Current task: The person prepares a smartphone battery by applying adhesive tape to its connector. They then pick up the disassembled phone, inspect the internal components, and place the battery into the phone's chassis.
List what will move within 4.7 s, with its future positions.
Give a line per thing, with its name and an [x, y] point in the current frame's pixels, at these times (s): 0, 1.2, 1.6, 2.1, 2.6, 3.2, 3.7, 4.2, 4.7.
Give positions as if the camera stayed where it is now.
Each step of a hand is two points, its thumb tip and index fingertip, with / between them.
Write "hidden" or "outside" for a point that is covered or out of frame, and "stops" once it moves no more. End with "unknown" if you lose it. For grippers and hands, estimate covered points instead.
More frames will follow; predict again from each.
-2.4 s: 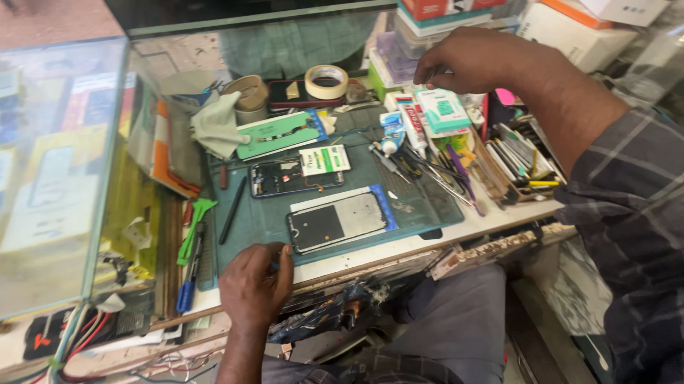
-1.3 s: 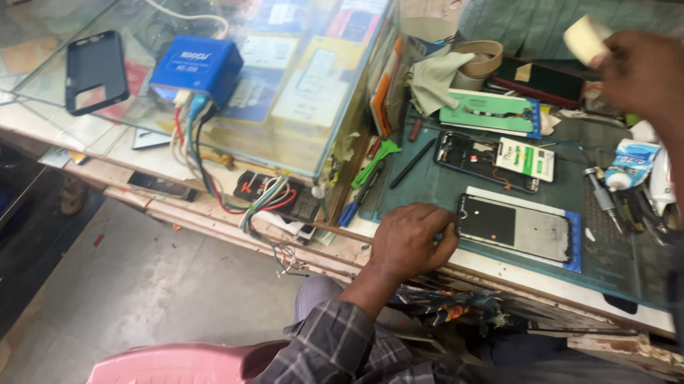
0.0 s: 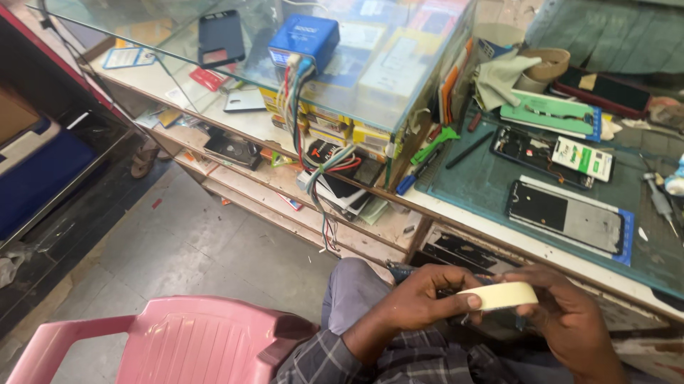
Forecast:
roll of cream masking tape: [498, 297] [489, 307] [503, 312] [525, 309] [532, 282] [538, 281] [535, 271] [526, 272] [541, 272]
left hand: [476, 300]/[484, 304] [483, 313]/[473, 317] [489, 320]/[478, 320] [491, 316]/[490, 315] [496, 322]/[502, 286] [508, 320]/[514, 284] [509, 314]/[522, 286] [498, 315]/[511, 289] [514, 312]/[525, 281]
right hand: [516, 305]/[507, 278] [504, 322]/[501, 291] [499, 334]/[506, 292] [526, 324]/[535, 290] [531, 313]/[552, 287] [533, 312]/[563, 312] [531, 311]/[562, 316] [536, 309]/[552, 311] [543, 305]/[556, 285]

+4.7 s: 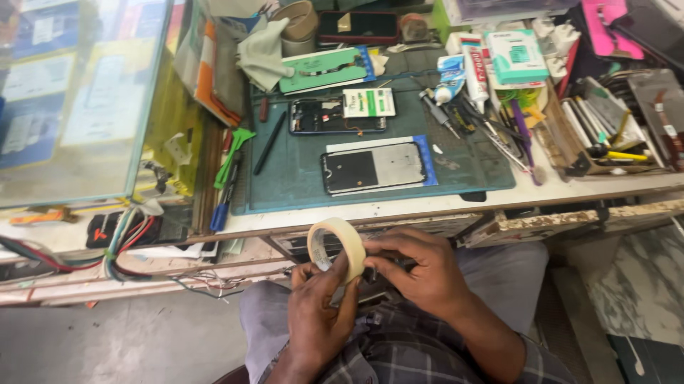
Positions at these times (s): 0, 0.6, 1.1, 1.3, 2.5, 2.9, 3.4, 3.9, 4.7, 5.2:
roll of cream masking tape: [337, 249] [333, 253] [339, 254] [329, 254] [339, 268] [344, 270] [341, 277] [339, 275] [327, 278] [324, 270]
left hand: [355, 281]/[348, 249] [355, 287]/[351, 258] [358, 290]/[354, 257] [347, 287]/[341, 251] [343, 286]/[340, 282] [344, 289]/[343, 284] [344, 283]/[341, 284] [339, 278]/[337, 278] [327, 270]/[324, 270] [320, 265]/[317, 266]
right hand: [367, 264]/[366, 242] [368, 260]/[375, 253] [381, 272]/[388, 263] [379, 265]/[382, 254] [357, 290]/[356, 279] [359, 294]/[360, 283] [355, 293]/[357, 279] [346, 289]/[351, 279] [345, 288]/[341, 278] [339, 293]/[339, 285]

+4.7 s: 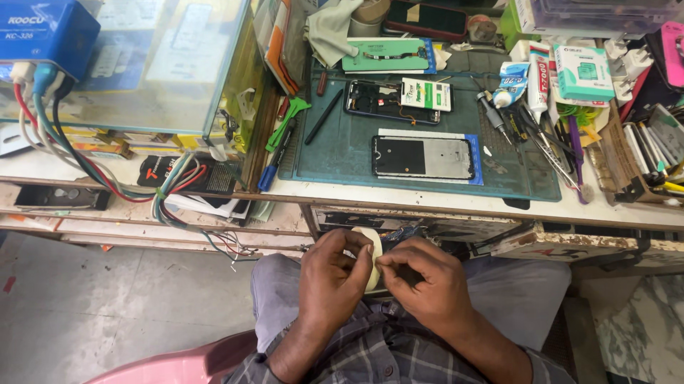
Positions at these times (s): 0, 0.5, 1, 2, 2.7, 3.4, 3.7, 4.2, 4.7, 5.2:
roll of cream masking tape: [368, 254] [366, 246] [366, 244] [360, 240] [359, 243] [381, 250] [387, 260] [382, 257] [373, 249] [367, 249]
left hand: [369, 246]/[365, 246] [363, 240]/[359, 241] [359, 240]/[358, 241] [350, 222]/[350, 221] [345, 219]/[346, 218] [383, 279]/[379, 225] [387, 282]/[375, 215] [392, 279]/[391, 241] [383, 269]/[380, 234] [377, 265]/[372, 231]
right hand: [384, 267]/[383, 257] [377, 271]/[380, 263] [375, 278]/[379, 270] [372, 287]/[375, 280] [371, 292]/[376, 283] [407, 264]/[409, 257] [407, 264]/[408, 257] [406, 276]/[406, 263] [390, 289]/[393, 279] [387, 298]/[393, 286]

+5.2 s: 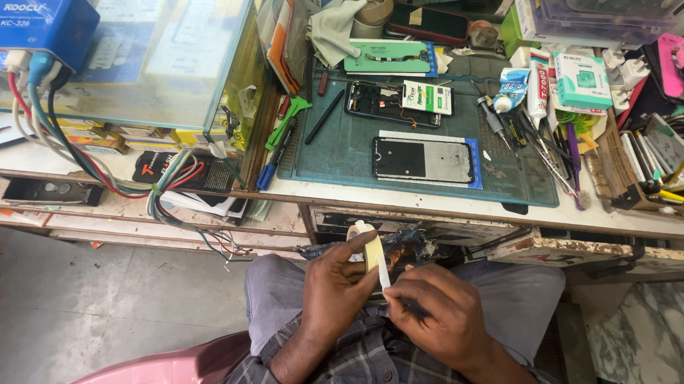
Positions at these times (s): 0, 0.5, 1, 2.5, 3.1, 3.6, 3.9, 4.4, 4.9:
roll of cream masking tape: [369, 250] [388, 268] [379, 261] [371, 308] [364, 315] [381, 320] [382, 320] [385, 325] [382, 319]
small strip of masking tape: [384, 274] [408, 265] [402, 261] [381, 267] [387, 279] [392, 289] [393, 289] [395, 293] [384, 288]
left hand: [378, 266]/[373, 232] [387, 286]/[392, 231] [374, 275]/[375, 215] [380, 272]/[373, 262] [375, 283]/[373, 269] [390, 291]/[386, 284] [390, 294]/[384, 286] [392, 289]/[389, 284] [383, 277]/[386, 275]
right hand: [388, 299]/[394, 287] [422, 257]/[424, 253] [421, 257]/[423, 251] [391, 267]/[394, 254] [395, 268]/[392, 263] [401, 290]/[399, 282] [404, 293]/[402, 281] [404, 295]/[407, 281] [409, 296]/[416, 285]

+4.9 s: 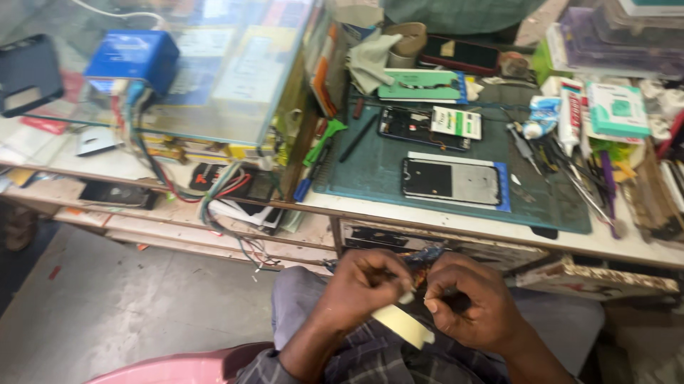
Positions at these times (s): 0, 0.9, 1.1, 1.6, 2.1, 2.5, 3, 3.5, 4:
roll of cream masking tape: [402, 324] [416, 319] [416, 318] [431, 316] [502, 242] [499, 77] [527, 93] stops
small strip of masking tape: [406, 297] [414, 273] [417, 269] [431, 259] [408, 212] [397, 232] [427, 217] [447, 240] [455, 254]
left hand: [405, 286]/[408, 284] [409, 280]/[415, 264] [412, 278]/[417, 259] [429, 272]/[428, 250] [405, 235]/[404, 204] [387, 248]/[390, 220] [400, 255]/[423, 211] [411, 265]/[441, 234] [415, 272]/[448, 245]
right hand: [429, 303]/[436, 294] [504, 242]/[505, 241] [504, 241]/[508, 232] [470, 324]/[461, 297] [507, 286]/[514, 254] [493, 104]/[502, 88] [492, 177]/[490, 161] [455, 265]/[453, 246] [458, 274]/[463, 262]

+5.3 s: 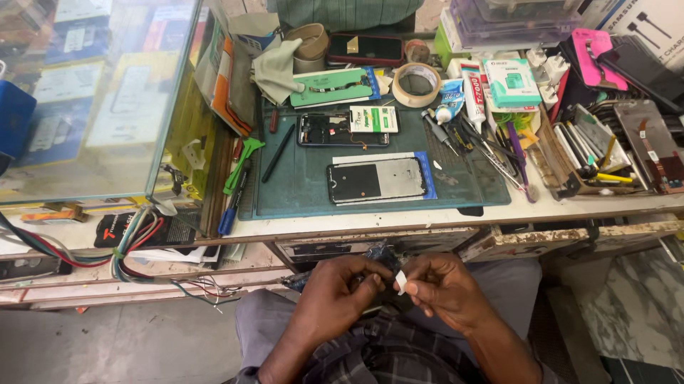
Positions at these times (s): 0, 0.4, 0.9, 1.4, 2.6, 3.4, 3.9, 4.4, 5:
small strip of masking tape: [401, 282] [398, 281] [393, 286] [391, 282] [393, 288] [434, 270] [444, 262] [442, 266] [448, 252]
left hand: [377, 282]/[386, 275] [378, 273]/[390, 270] [383, 273]/[384, 272] [380, 269]/[375, 268] [385, 274]/[382, 271] [367, 100]/[365, 69] [347, 105]/[339, 65] stops
right hand: [412, 284]/[414, 284] [408, 284]/[403, 279] [400, 288]/[393, 280] [402, 282]/[394, 280] [397, 285]/[392, 280] [441, 268]/[439, 267] [451, 260]/[448, 259] [449, 264]/[447, 262] [456, 254]/[453, 253]

